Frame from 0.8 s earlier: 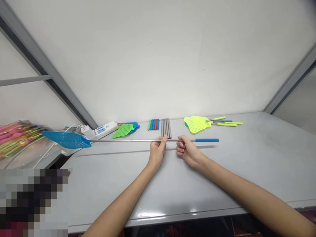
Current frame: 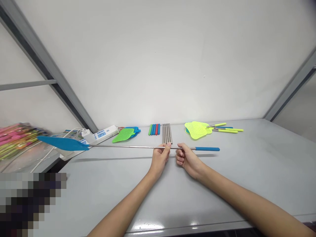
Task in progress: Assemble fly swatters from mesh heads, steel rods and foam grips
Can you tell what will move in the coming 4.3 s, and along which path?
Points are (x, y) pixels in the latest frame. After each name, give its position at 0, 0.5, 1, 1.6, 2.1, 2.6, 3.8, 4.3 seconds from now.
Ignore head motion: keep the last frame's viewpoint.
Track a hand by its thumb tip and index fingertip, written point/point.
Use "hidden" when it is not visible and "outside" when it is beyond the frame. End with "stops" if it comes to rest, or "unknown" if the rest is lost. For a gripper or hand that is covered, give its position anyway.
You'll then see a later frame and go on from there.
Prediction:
blue fly swatter with telescopic steel rod: (131, 147) (120, 157) (117, 158) (117, 154) (116, 157) (117, 157) (117, 159) (117, 162)
left hand: (171, 143)/(168, 153) (175, 147)/(175, 158) (174, 149)/(171, 160) (173, 149)/(170, 161) (172, 146)/(173, 161) (172, 146)/(175, 161) (173, 146)/(180, 160) (177, 149)/(179, 161)
right hand: (178, 144)/(182, 153) (174, 147)/(180, 159) (174, 147)/(181, 160) (173, 149)/(180, 160) (174, 146)/(179, 160) (174, 147)/(180, 160) stops

